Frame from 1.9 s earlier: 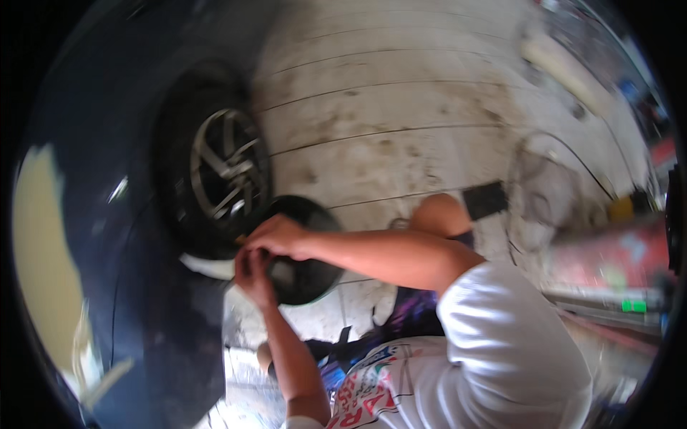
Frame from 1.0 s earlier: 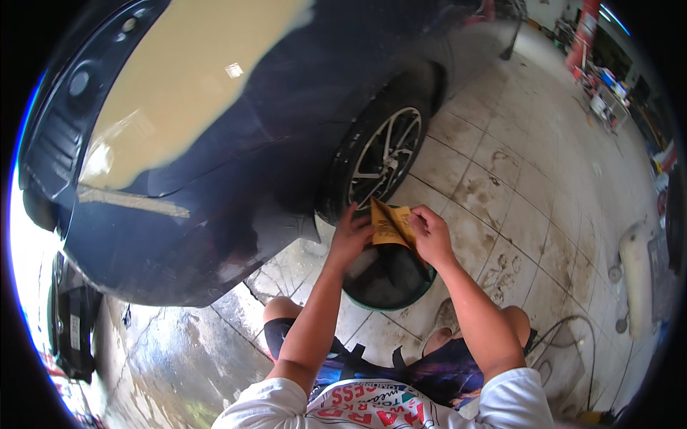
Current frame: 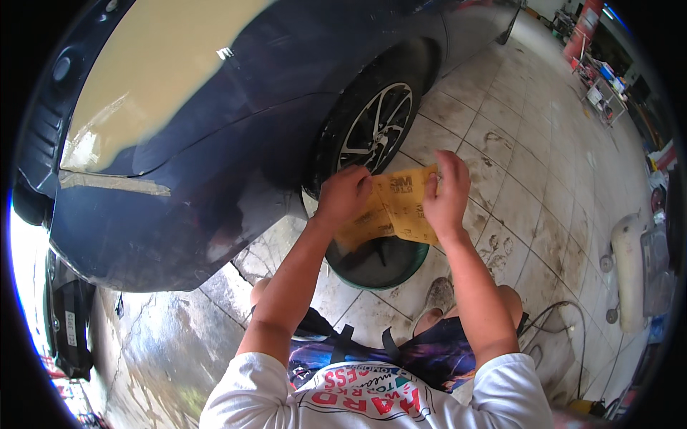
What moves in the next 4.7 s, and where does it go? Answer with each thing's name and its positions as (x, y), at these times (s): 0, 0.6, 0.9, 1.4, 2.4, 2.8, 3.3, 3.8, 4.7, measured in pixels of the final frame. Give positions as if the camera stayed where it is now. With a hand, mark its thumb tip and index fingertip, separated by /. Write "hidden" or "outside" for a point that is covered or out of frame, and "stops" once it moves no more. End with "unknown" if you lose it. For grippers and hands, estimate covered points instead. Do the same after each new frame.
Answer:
sandpaper piece, black with yellow backing: (397, 208) (399, 224) (396, 225) (383, 205) (422, 175) (402, 174) (399, 180) (414, 182) (390, 240)
sandpaper piece, black with yellow backing: hidden hidden hidden hidden (366, 197) (364, 194) (353, 189) (351, 196) (383, 260)
left hand: (369, 178)/(366, 178) (383, 190)/(382, 184) (384, 189)/(382, 187) (347, 194)/(344, 191) (337, 208)/(353, 188) (365, 197)/(368, 187) (356, 193)/(352, 187) (309, 190)/(319, 188) (380, 240)/(377, 210)
right hand: (429, 174)/(434, 157) (395, 190)/(397, 187) (396, 195)/(395, 193) (405, 203)/(412, 195) (456, 161)/(447, 166) (390, 188)/(396, 168) (397, 182)/(399, 180) (440, 158)/(435, 163) (392, 211)/(391, 207)

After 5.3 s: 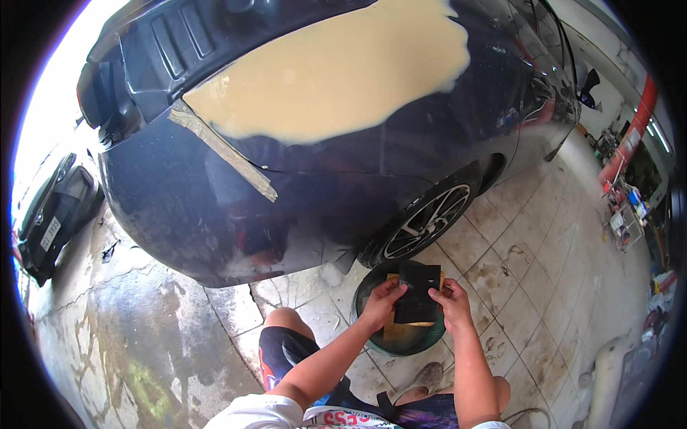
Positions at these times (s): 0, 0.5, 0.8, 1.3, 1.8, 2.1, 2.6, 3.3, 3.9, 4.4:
sandpaper piece, black with yellow backing: (416, 293) (412, 290) (414, 292) (425, 287) (406, 310) (418, 289) (448, 229) (424, 30) (309, 66) (261, 64)
left hand: (405, 286)/(408, 282) (399, 287)/(400, 283) (397, 288)/(400, 284) (405, 298)/(406, 280) (398, 337)/(400, 326) (382, 331)/(379, 330) (398, 184)/(399, 177) (118, 116)/(122, 122) stops
right hand: (428, 292)/(434, 282) (431, 285)/(430, 281) (431, 287)/(432, 279) (436, 285)/(439, 277) (405, 311)/(406, 305) (391, 315)/(396, 305) (433, 240)/(422, 223) (359, 39)/(340, 24) (234, 101)/(228, 82) (201, 102)/(194, 87)

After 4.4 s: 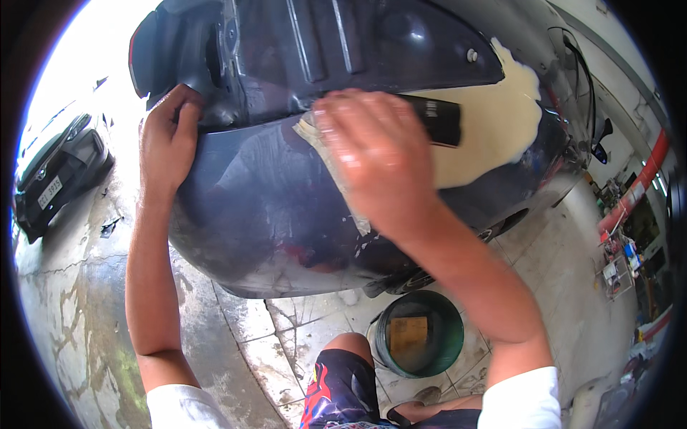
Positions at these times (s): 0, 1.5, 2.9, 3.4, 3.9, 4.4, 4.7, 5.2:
sandpaper piece, black with yellow backing: (432, 119) (433, 102) (372, 124) (374, 119) (362, 130) stops
left hand: (190, 98)/(196, 102) (194, 102)/(197, 99) (189, 104)/(193, 100) (187, 106)/(191, 97) (185, 108)/(192, 93) (187, 108)/(191, 97) (181, 108)/(186, 94) (179, 109)/(188, 95)
right hand: (345, 125)/(336, 102) (376, 122)/(338, 110) (390, 118)/(341, 93) (349, 109)/(343, 103) (332, 118)/(334, 103) (346, 114)/(342, 102) (342, 114)/(339, 98) (342, 106)/(342, 94)

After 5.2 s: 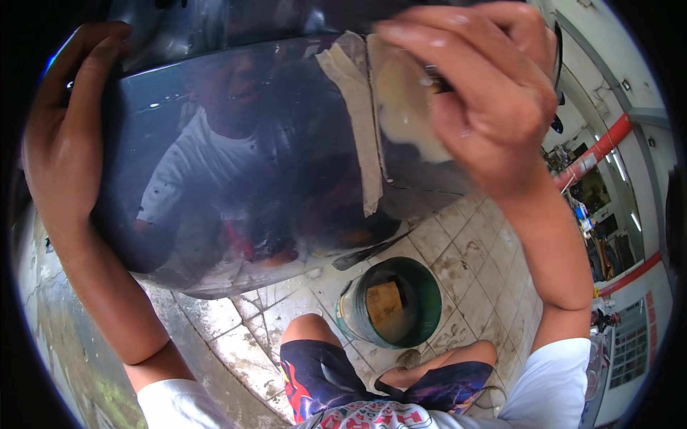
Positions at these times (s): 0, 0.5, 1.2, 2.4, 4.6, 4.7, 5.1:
left hand: (98, 57)/(115, 35) (104, 43)/(114, 30) (86, 72)/(103, 55) (82, 51)/(88, 34) (357, 308)/(351, 308) (360, 310)/(354, 311) (481, 76)/(482, 66)
right hand: (402, 37)/(405, 19) (445, 64)/(395, 26) (463, 87)/(453, 66) (540, 146)/(540, 126) (366, 311)/(372, 317) (370, 302)/(376, 308) (512, 28)/(509, 28)

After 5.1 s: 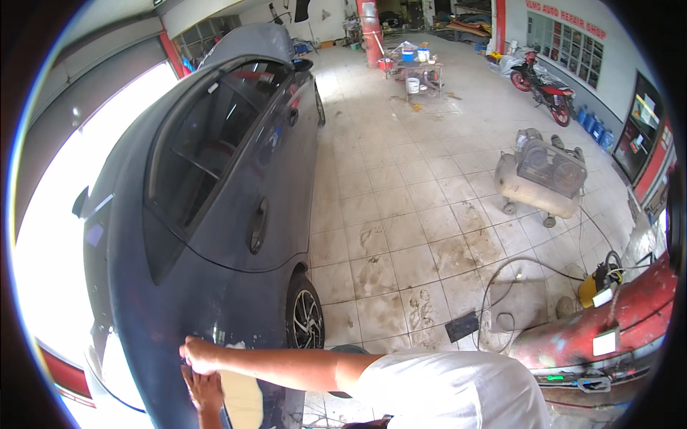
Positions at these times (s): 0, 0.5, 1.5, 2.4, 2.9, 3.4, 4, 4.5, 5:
left hand: (225, 379)/(218, 367) (229, 380)/(228, 360) outside outside (361, 367)/(355, 363) (365, 376)/(359, 380) (385, 157)/(381, 159) (390, 163)/(385, 169) (394, 106)/(390, 109)
right hand: (193, 362)/(193, 361) (362, 360)/(364, 358) outside outside outside (496, 221)/(496, 220) (523, 255)/(525, 260) (464, 127)/(466, 129) (473, 130)/(478, 135)

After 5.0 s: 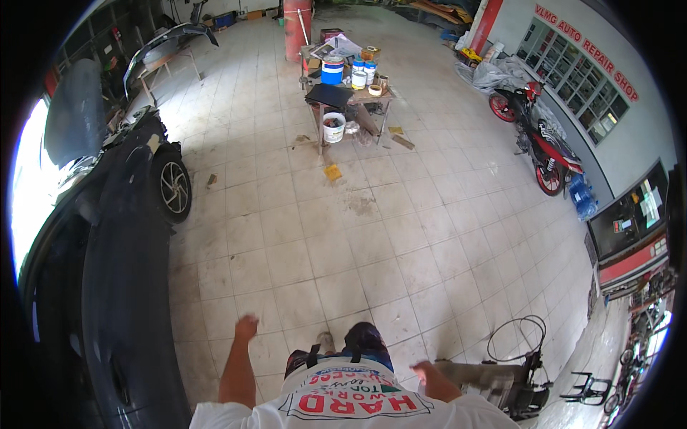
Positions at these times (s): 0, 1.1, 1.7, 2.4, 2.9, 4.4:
flat gray putty spreader: hidden hidden hidden (328, 40) (310, 128) outside
left hand: (260, 323)/(255, 321) (272, 174)/(271, 179) (353, 160)/(353, 163) (320, 124)/(320, 127) (297, 138)/(294, 143) outside
right hand: (406, 367)/(413, 370) (359, 60)/(359, 61) (345, 78)/(352, 78) (335, 40)/(332, 41) (310, 115)/(306, 125) outside

